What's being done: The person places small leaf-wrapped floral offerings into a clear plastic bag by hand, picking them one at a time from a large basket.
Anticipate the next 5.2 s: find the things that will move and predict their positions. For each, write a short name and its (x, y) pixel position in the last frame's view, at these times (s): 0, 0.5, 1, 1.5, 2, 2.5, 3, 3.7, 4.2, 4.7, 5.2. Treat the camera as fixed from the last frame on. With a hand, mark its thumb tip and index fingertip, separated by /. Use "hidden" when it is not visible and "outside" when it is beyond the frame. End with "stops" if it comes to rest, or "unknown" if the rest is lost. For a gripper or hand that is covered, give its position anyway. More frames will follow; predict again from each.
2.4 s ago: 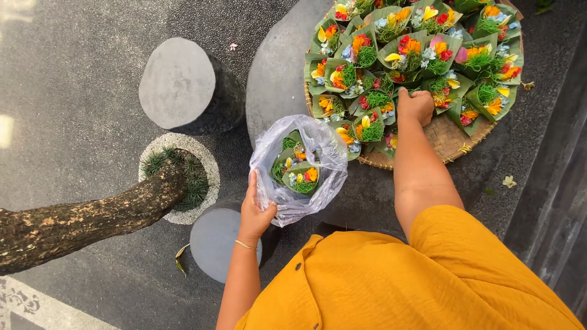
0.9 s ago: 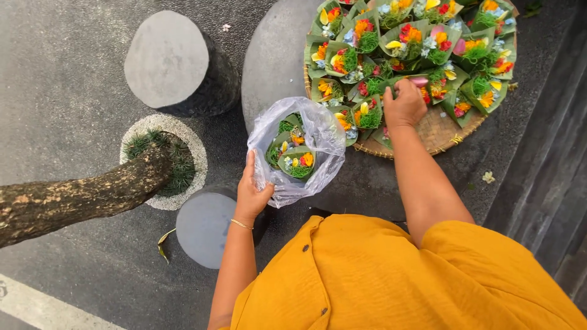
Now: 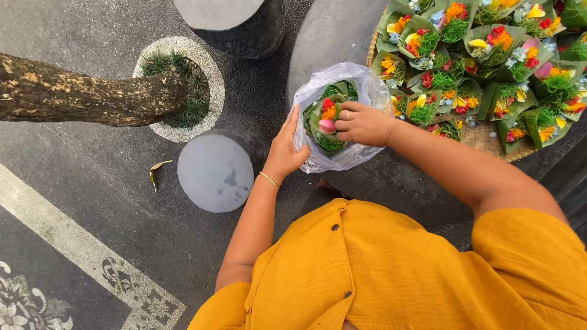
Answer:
clear plastic bag: (339, 117) (338, 119) (331, 121) (336, 125) (328, 128) (334, 123) (334, 125) (329, 114) (336, 109) (337, 115) (346, 116)
leaf offering with pink petal: (330, 116) (338, 119) (337, 120) (340, 122) (339, 124) (337, 130) (338, 129) (350, 117) (358, 111) (358, 112) (363, 113)
leaf offering with pink, orange and white flowers: (525, 58) (525, 58) (525, 58) (525, 58) (525, 58) (525, 58) (525, 58) (525, 58) (525, 58) (552, 28) (502, 31)
left hand: (305, 146)/(295, 104) (334, 139)/(341, 121) (339, 145)/(355, 121) (347, 145)/(359, 124) (325, 126)/(326, 113) (315, 127)/(312, 115) (318, 130)/(319, 111) (304, 136)/(289, 120) (303, 135)/(289, 119) (298, 139)/(283, 118) (301, 145)/(304, 142)
right hand: (348, 135)/(341, 136) (357, 137)/(350, 137) (372, 142)/(383, 99) (384, 122)/(374, 115) (347, 136)/(340, 127) (345, 99)/(341, 92) (345, 112)/(337, 91) (505, 92)/(509, 88) (489, 75)/(502, 77) (528, 54)/(536, 46) (490, 62)/(495, 55)

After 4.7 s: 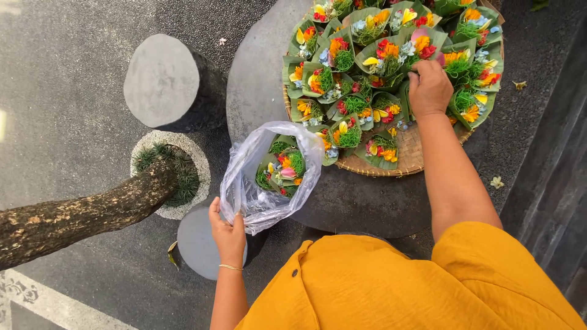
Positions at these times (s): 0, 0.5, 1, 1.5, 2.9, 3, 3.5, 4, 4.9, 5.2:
clear plastic bag: (271, 176) (275, 178) (281, 167) (271, 167) (255, 179) (252, 184) (251, 177) (253, 175) (252, 177) (257, 174)
leaf offering with pink petal: (288, 169) (288, 171) (282, 171) hidden (264, 173) (264, 175) (268, 169) stops
leaf offering with pink, orange and white flowers: (421, 48) (390, 57) (400, 59) (267, 176) (251, 199) (250, 204) (254, 196) stops
leaf offering with pink and orange petals: (456, 61) (456, 61) (456, 61) (456, 61) (456, 61) (456, 61) (424, 63) (443, 60) (452, 93) (472, 91)
left hand: (239, 213)/(220, 199) (240, 219)/(240, 217) (238, 210)/(238, 189) (239, 211)/(241, 190) (239, 219)/(220, 190) (238, 219)/(218, 189) (233, 216)/(211, 187) (234, 213)/(211, 185) (233, 216)/(210, 188) (234, 212)/(224, 184)
right hand: (413, 74)/(414, 66) (392, 84)/(393, 78) (406, 90)/(406, 91) (275, 201)/(276, 199) (256, 210)/(252, 203) (271, 192)/(266, 188) (434, 81)/(427, 75) (446, 76)/(443, 80) (426, 111)/(439, 104) (446, 108)/(454, 104)

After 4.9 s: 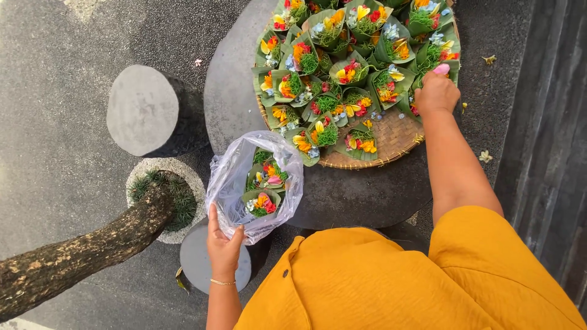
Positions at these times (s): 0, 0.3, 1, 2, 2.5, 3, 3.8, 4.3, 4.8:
clear plastic bag: (254, 186) (259, 181) (256, 179) (263, 184) (263, 183) (266, 183) (264, 167) (256, 173) (259, 174)
leaf offering with pink petal: (272, 176) (272, 173) hidden hidden (277, 168) (278, 166) (265, 163) (254, 166) (262, 167)
leaf offering with pink, orange and white flowers: (261, 204) (263, 201) (247, 209) (251, 209) (258, 200) (261, 199) (250, 195) (244, 203) (245, 200)
leaf offering with pink and orange petals: (438, 70) (454, 65) (213, 202) (253, 177) (245, 173) (251, 164) (213, 182) (196, 200) (204, 195)
leaf offering with mixed flowers: (389, 86) (389, 86) (389, 86) (389, 86) (389, 86) (394, 71) (310, 127) (271, 181) (281, 180)
left hand: (242, 228)/(214, 203) (242, 223)/(227, 197) (244, 224)/(222, 199) (259, 228)/(233, 205) (253, 222)/(225, 199) (258, 223)/(228, 202) (256, 209)/(229, 186) (254, 214)/(225, 190) (251, 213)/(226, 187)
right hand: (416, 92)/(427, 82) (434, 85)/(442, 79) (250, 202)/(252, 193) (253, 182)/(256, 172) (370, 94)/(368, 91) (376, 79)/(385, 75) (319, 152)/(321, 153) (290, 191)/(288, 192) (294, 190)/(294, 188)

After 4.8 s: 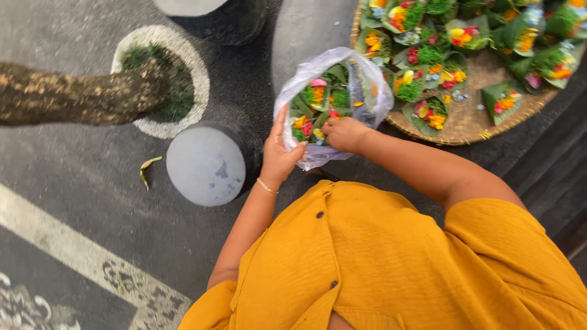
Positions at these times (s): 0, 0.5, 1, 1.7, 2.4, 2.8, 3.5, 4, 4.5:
clear plastic bag: (332, 106) (332, 105) (339, 105) (347, 99) (347, 98) (349, 99) (346, 99) (358, 104) (352, 103)
leaf offering with pink petal: (338, 100) (348, 94) (353, 93) (349, 92) (343, 89) (344, 85) (363, 81) (366, 87) (361, 89)
leaf offering with pink, orange and white flowers: (303, 127) (310, 121) (317, 119) (311, 120) hidden hidden hidden hidden hidden
leaf offering with pink and orange petals: (315, 93) (324, 87) (330, 85) (325, 85) (320, 88) (323, 87) (340, 82) (344, 89) (340, 85)
leaf offering with mixed flowers: (328, 126) (344, 126) (350, 125) (347, 123) (347, 117) (346, 113) (359, 107) (364, 115) (359, 118)
leaf offering with orange and red flowers: (502, 102) (502, 102) (502, 88) (467, 86) (314, 112) (307, 116) (318, 103) (322, 108) (317, 106)
leaf offering with yellow, pink and orange petals: (428, 116) (428, 116) (428, 116) (428, 116) (428, 116) (428, 116) (428, 116) (428, 116) (445, 110)
left hand: (304, 145)/(287, 105) (302, 141)/(282, 103) (306, 140)/(285, 103) (310, 137)/(293, 99) (307, 143)/(292, 106) (309, 145)/(293, 107) (294, 132)/(276, 94) (300, 138)/(284, 98) (302, 136)/(288, 97)
right hand: (337, 142)/(336, 140) (421, 108)/(422, 102) (488, 90)/(501, 86) (453, 116)/(456, 117) (309, 131)/(307, 126) (300, 122)/(300, 115) (385, 118)/(402, 111) (405, 125)/(409, 106) (439, 88)/(434, 78)

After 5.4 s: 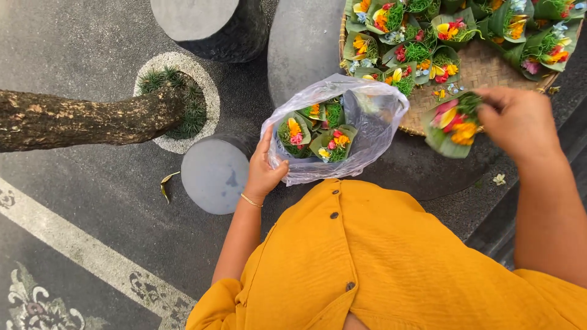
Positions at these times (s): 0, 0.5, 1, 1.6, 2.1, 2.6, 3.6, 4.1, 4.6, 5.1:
clear plastic bag: (334, 127) (328, 130) (318, 132) (317, 123) (319, 125) (315, 130) (327, 128) (331, 130) (317, 131) (326, 132)
leaf offering with mixed flowers: (335, 145) (322, 148) (318, 148) (326, 142) (322, 148) (329, 148) (327, 145) (326, 145) (324, 144) hidden
leaf offering with orange and red flowers: (294, 132) (286, 132) (280, 134) (288, 127) (288, 128) (292, 128) (288, 127) (285, 130) stops
leaf offering with yellow, pink and orange petals: (454, 123) (327, 116) (315, 117) (326, 111) (326, 107) (332, 117) (330, 115) (326, 116) (316, 118) (321, 119)
leaf offering with yellow petal and green shreds: (399, 80) (399, 80) (399, 80) (399, 80) (399, 80) (399, 80) (440, 96) (317, 141) (310, 151) (300, 155)
left hand: (285, 162)/(270, 125) (281, 163)/(269, 122) (271, 160)/(260, 122) (264, 148)/(249, 111) (274, 152)/(259, 115) (272, 154)/(256, 119) (277, 155)/(263, 117) (284, 163)/(268, 124) stops
right hand: (483, 109)/(479, 95) (342, 110)/(338, 99) (341, 112)/(344, 103) (379, 109)/(376, 105) (325, 137)/(313, 128) (348, 135)/(338, 127) (464, 91)/(460, 86) (325, 143)/(321, 136) (312, 156)/(317, 149) (304, 149)/(308, 135)

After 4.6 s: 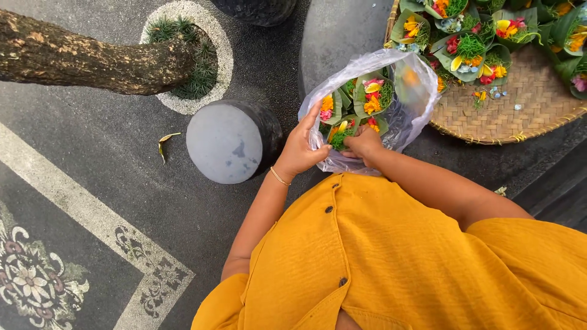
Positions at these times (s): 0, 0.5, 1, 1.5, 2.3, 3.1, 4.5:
clear plastic bag: (369, 111) (380, 113) (374, 112) (374, 113) (378, 114) stops
leaf offering with mixed flowers: (374, 126) hidden hidden hidden (386, 127) hidden (391, 125)
leaf offering with orange and red flowers: (327, 108) (329, 108) (330, 105) (330, 105) (338, 101) (329, 103) (338, 103)
leaf offering with yellow, pink and orange petals: (373, 95) (379, 98) (381, 95) (383, 97) (390, 98) hidden (394, 98)
leaf offering with red flowers and green shreds: (466, 54) (466, 54) (466, 54) (466, 54) (463, 59) (375, 129) (349, 97)
left hand: (327, 147)/(319, 100) (326, 145)/(316, 98) (326, 144)/(316, 97) (326, 143)/(308, 100) (323, 142)/(312, 97) (324, 140)/(313, 93) (325, 137)/(312, 91)
right hand: (344, 139)/(351, 133) (342, 130)/(349, 115) (343, 123)/(351, 120) (343, 130)/(350, 121) (480, 50)/(483, 41) (379, 111)/(365, 106) (518, 61)/(516, 54)

